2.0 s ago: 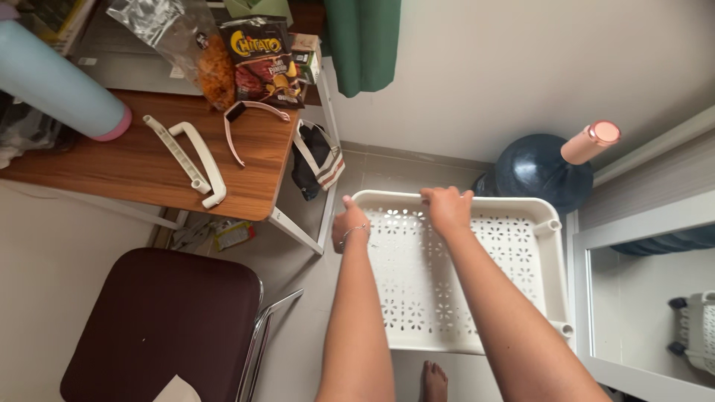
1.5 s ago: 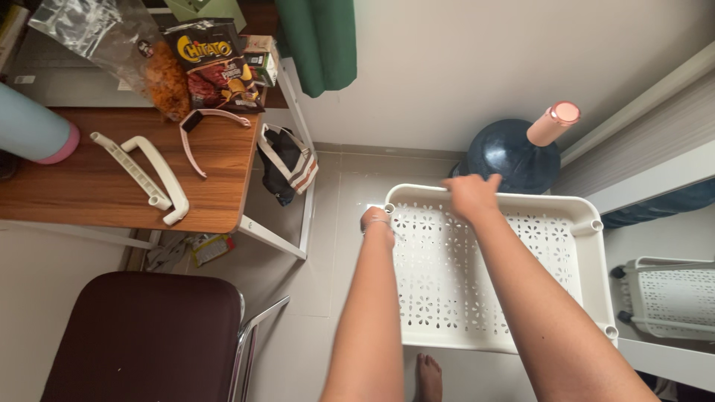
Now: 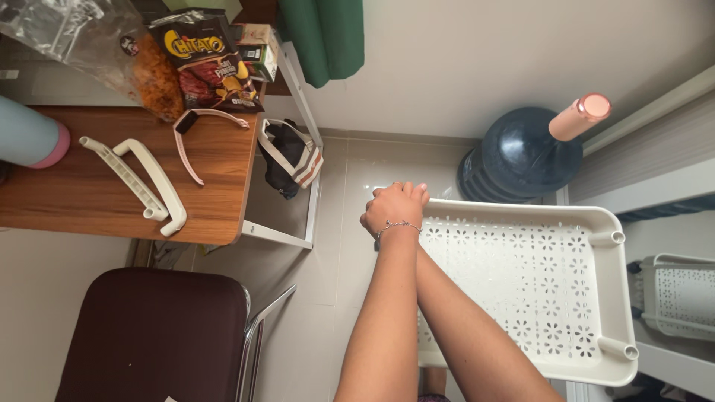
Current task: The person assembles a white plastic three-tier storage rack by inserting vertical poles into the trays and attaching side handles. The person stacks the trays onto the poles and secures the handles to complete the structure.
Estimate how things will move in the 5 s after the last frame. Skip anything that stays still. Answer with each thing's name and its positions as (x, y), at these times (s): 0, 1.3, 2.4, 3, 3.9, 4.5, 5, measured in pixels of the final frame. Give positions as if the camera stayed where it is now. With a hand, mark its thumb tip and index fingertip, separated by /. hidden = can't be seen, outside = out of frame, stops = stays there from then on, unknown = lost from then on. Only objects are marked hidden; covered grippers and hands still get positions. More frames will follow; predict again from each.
white three-tier storage rack: (508, 290) (491, 314) (426, 305) stops
white plastic rack handle: (158, 182) (158, 182) (138, 181) (253, 185) (477, 264) (552, 301) (535, 299)
white plastic rack handle: (124, 178) (124, 178) (88, 204) (240, 212) (449, 254) (481, 279) (503, 291)
left hand: (421, 187)/(397, 202) (187, 225)/(133, 212) (164, 220)/(142, 210) (280, 256)/(270, 256) (483, 288)/(475, 289) (496, 298)/(486, 299) (536, 316)/(509, 301)
right hand: (368, 230)/(379, 214) (418, 358)/(429, 297) (365, 387)/(355, 364) (380, 233)/(360, 242) (469, 334)/(483, 293) (567, 303)/(549, 298) (550, 297)/(538, 290)

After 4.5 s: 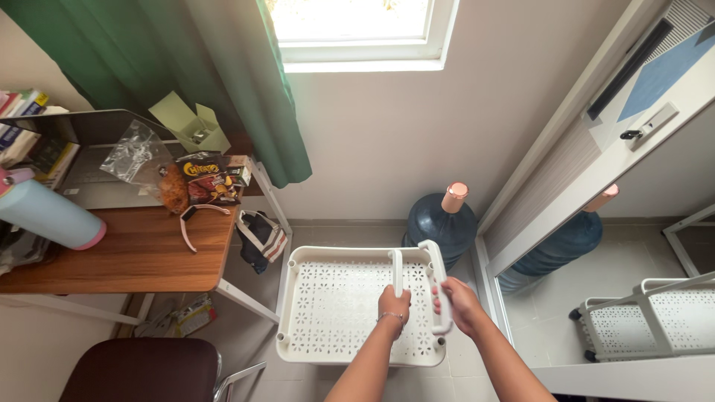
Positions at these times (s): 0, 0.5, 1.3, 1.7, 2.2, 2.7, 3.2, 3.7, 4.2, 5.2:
white plastic rack handle: (440, 286) (436, 291) (403, 301) (408, 299) (447, 297) (448, 293) (440, 287) (438, 283) (434, 277) (436, 287)
white plastic rack handle: (398, 281) (408, 283) (374, 282) (360, 273) (377, 300) (390, 317) (389, 317) (374, 316) stops
left hand: (407, 291)/(402, 294) (427, 294)/(414, 291) (387, 314)/(379, 294) (368, 300)/(359, 280) (388, 326)/(378, 316) (394, 368)/(376, 330) (394, 360)/(373, 324) (441, 276)/(424, 264) (440, 273)/(426, 270) (439, 273)/(427, 271)
right hand: (444, 282)/(435, 283) (440, 285)/(436, 284) (417, 304)/(409, 284) (418, 319)/(418, 301) (440, 299)/(453, 292) (444, 296)/(449, 276) (436, 295)/(442, 273) (435, 289)/(441, 276) (428, 289)/(433, 296) (442, 302)/(438, 293)

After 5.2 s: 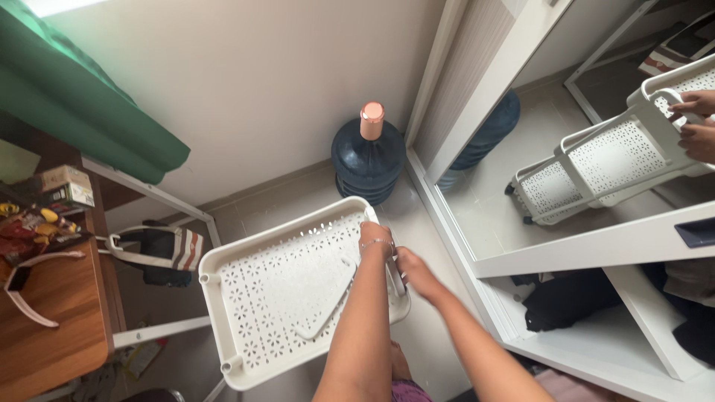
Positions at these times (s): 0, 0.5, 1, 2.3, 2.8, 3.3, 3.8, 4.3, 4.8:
left hand: (382, 227)/(369, 229) (385, 225)/(372, 228) (384, 223)/(371, 228) (392, 240)/(384, 250) (376, 229)/(384, 246) (395, 247)/(378, 246) (394, 257)/(370, 251) (352, 268)/(340, 257) (350, 295)/(332, 280)
right hand: (395, 260)/(388, 251) (396, 282)/(400, 282) (398, 279)/(401, 280) (390, 265)/(394, 254) (393, 268)/(393, 267) (391, 256)/(392, 264) (390, 265)/(395, 274) (368, 206)/(386, 209) (373, 204)/(377, 198)

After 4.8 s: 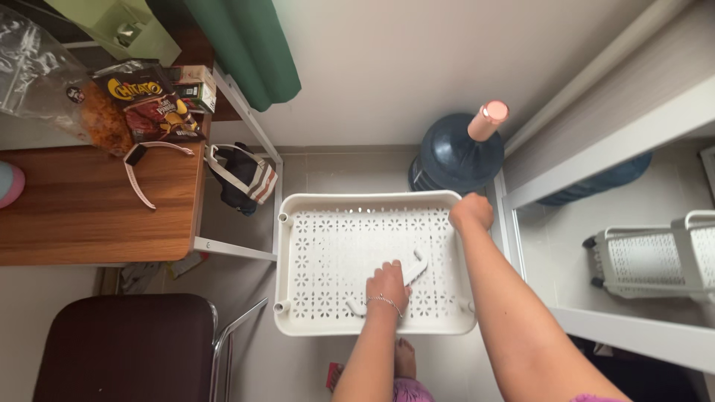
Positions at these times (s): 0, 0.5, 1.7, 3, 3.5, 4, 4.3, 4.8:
white plastic rack handle: (391, 287) (376, 254) (283, 259) stops
left hand: (409, 290)/(395, 268) (386, 254)/(372, 251) (261, 274)/(285, 283) (252, 275)/(280, 292) (252, 281)/(276, 288) stops
right hand: (462, 210)/(467, 205) (451, 199)/(475, 190) (273, 261)/(281, 245) (273, 262)/(283, 247) (272, 266)/(282, 248) (273, 266)/(281, 250) (278, 262)/(288, 252) (276, 214)/(281, 211)

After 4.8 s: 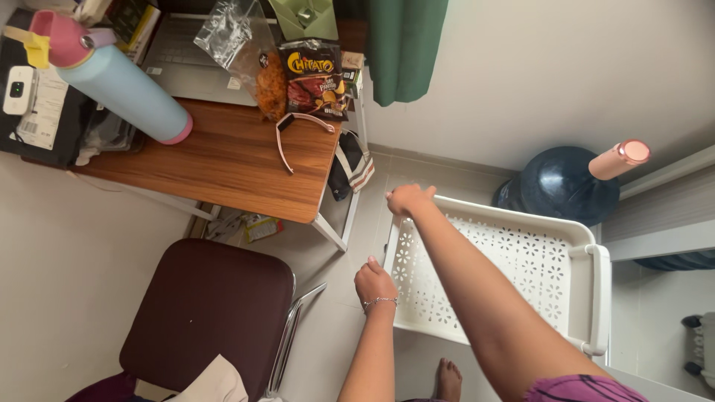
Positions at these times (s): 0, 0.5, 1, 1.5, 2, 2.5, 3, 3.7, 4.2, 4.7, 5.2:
white three-tier storage rack: (492, 276) (492, 276) (492, 276) (492, 276) (492, 276) (492, 276) (492, 276) (491, 277) (487, 278) (479, 278) (475, 280)
left hand: (370, 257)/(379, 270) (369, 259)/(379, 273) (368, 261)/(379, 273) (370, 260)/(381, 271) (372, 260)/(384, 274) (370, 262)/(376, 267) (398, 221)/(379, 242) (420, 234)/(390, 254) (415, 236)/(389, 242) stops
right hand: (397, 202)/(398, 200) (395, 203)/(389, 201) (394, 206)/(392, 206) (365, 197)/(390, 203) (371, 190)/(392, 204) (420, 188)/(420, 190) (379, 299)/(388, 288) (380, 288)/(389, 290) (547, 274)/(593, 270) (580, 286)/(594, 293) (587, 291)/(592, 297)

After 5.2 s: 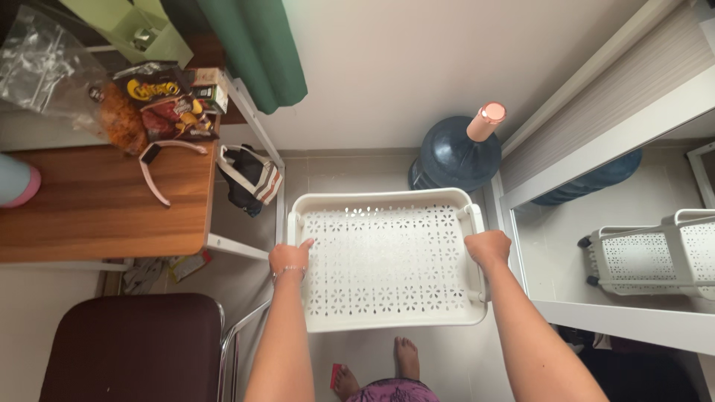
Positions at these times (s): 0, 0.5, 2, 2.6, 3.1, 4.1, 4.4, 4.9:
white three-tier storage rack: (388, 259) (391, 251) (383, 292) (377, 266) (377, 260) (386, 285) (386, 294) (385, 325)
white plastic rack handle: (480, 251) (484, 245) (471, 245) (455, 198) (454, 190) (486, 274) (486, 287) (488, 321)
white plastic rack handle: (293, 255) (297, 251) (293, 248) (291, 206) (292, 201) (290, 277) (290, 292) (286, 328)
left hand: (316, 238)/(295, 254) (308, 261)/(290, 258) (304, 269)/(310, 264) (290, 210)/(301, 208) (294, 206)/(296, 208) (294, 307)/(289, 312) (294, 326)/(286, 323) (307, 359)/(291, 361)
right hand: (474, 240)/(481, 243) (474, 269)/(493, 255) (479, 266)/(470, 255) (473, 206)/(458, 202) (465, 194)/(459, 196) (488, 303)/(492, 299) (488, 318)/(493, 315) (483, 347)/(486, 342)

